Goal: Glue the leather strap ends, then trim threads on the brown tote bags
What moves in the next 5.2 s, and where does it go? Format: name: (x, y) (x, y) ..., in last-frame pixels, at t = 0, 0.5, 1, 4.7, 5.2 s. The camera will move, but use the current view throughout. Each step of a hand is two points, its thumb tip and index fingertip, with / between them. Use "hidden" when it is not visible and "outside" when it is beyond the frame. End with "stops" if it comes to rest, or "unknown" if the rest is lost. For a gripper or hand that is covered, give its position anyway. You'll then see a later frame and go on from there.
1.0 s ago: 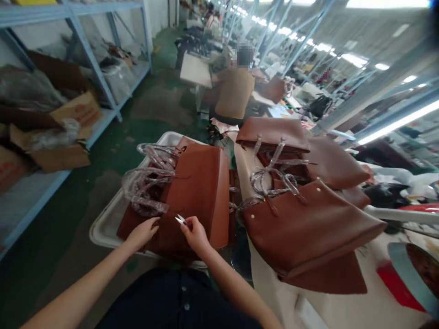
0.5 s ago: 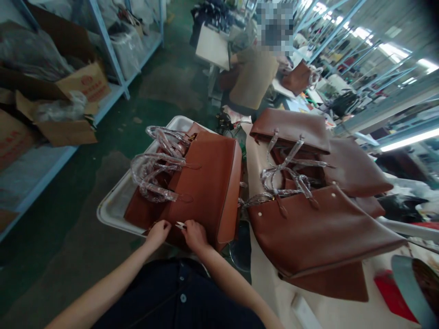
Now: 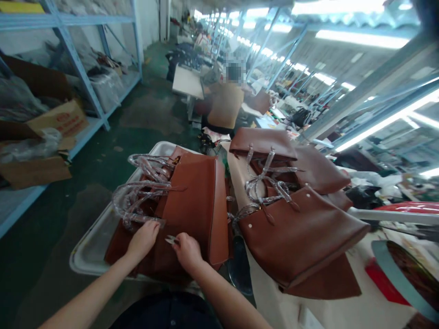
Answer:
small metal thread snips: (171, 240) (208, 197) (176, 184) hidden (340, 236)
brown leather tote bag: (191, 210) (197, 206) (194, 197) hidden hidden
left hand: (161, 226)/(161, 226) (177, 218)/(177, 220) (163, 190)/(163, 191) unknown
right hand: (177, 243)/(178, 240) (209, 202)/(209, 202) (179, 187)/(180, 186) unknown

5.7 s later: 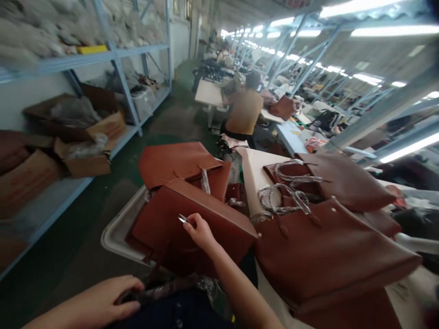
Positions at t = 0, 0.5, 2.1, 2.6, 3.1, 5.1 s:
small metal thread snips: (183, 219) (156, 228) (144, 227) (229, 217) (200, 202) (239, 225)
brown leather tote bag: (195, 228) (197, 226) (192, 228) (190, 208) (188, 194) hidden
left hand: (138, 299)/(141, 289) (143, 231)/(140, 228) (139, 233)/(142, 235) (157, 197)/(162, 194) (168, 179)/(167, 180) unknown
right hand: (185, 225)/(186, 223) (160, 232)/(162, 228) (148, 228)/(149, 228) (226, 224)/(230, 222) (203, 208)/(204, 206) (235, 235)/(240, 229)

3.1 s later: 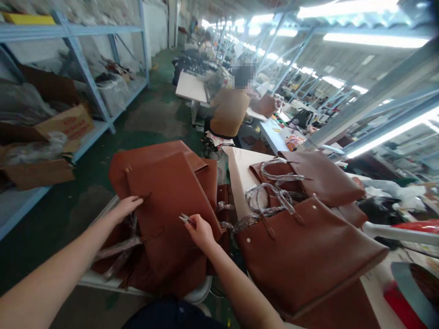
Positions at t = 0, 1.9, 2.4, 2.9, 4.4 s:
small metal thread snips: (185, 218) (231, 244) (314, 281) (218, 257) (163, 192)
brown leather tote bag: (171, 208) hidden hidden (177, 183) (181, 186)
right hand: (189, 225)/(191, 222) (228, 257)/(233, 247) (311, 294)/(314, 288) (223, 269)/(225, 262) (167, 195)/(168, 193)

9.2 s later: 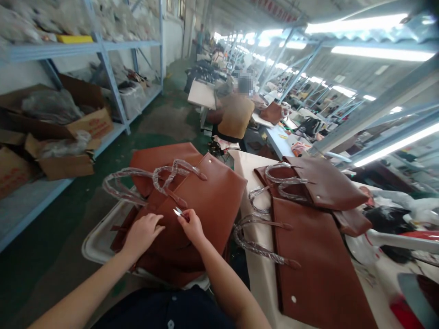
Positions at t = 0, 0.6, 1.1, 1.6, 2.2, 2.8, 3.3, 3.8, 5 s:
small metal thread snips: (179, 213) (161, 225) (212, 174) (212, 157) (215, 155) (289, 217) (318, 258) (205, 203) (197, 226)
brown leather tote bag: (193, 210) (197, 206) (200, 199) (207, 183) (205, 183) (209, 188) (204, 186) (199, 185) (195, 182)
left hand: (159, 226)/(158, 219) (160, 215)/(158, 219) (195, 163)/(196, 160) (209, 154)/(207, 155) (203, 149)/(201, 152) (210, 159)/(209, 161) unknown
right hand: (180, 218)/(182, 217) (164, 231)/(166, 229) (213, 179)/(216, 178) (213, 160)/(216, 159) (216, 157)/(217, 158) (282, 222)/(279, 223) (316, 262)/(310, 257) (207, 212)/(209, 209) (199, 231)/(201, 229)

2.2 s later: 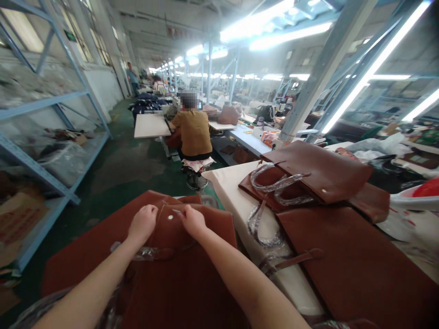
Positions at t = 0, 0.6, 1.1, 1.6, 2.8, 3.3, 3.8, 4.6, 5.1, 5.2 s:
small metal thread snips: (178, 212) outside hidden outside outside outside outside outside outside outside
brown leather tote bag: (178, 270) outside (164, 327) (155, 319) (145, 321) (172, 303) (180, 308) (192, 288) (183, 300) (187, 294)
left hand: (156, 213)/(157, 216) (149, 272)/(155, 264) unknown
right hand: (180, 216)/(182, 216) outside unknown

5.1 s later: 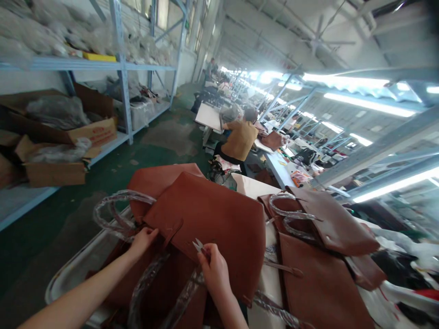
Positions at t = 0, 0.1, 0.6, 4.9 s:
small metal thread snips: (199, 246) (192, 240) (157, 214) hidden
brown leather tote bag: (322, 285) (322, 285) (322, 285) outside
left hand: (157, 225)/(154, 226) (154, 222)/(152, 221) (154, 214)/(152, 217) (422, 328)/(404, 318)
right hand: (201, 254)/(202, 251) (195, 248)/(196, 245) (160, 218)/(162, 214) outside

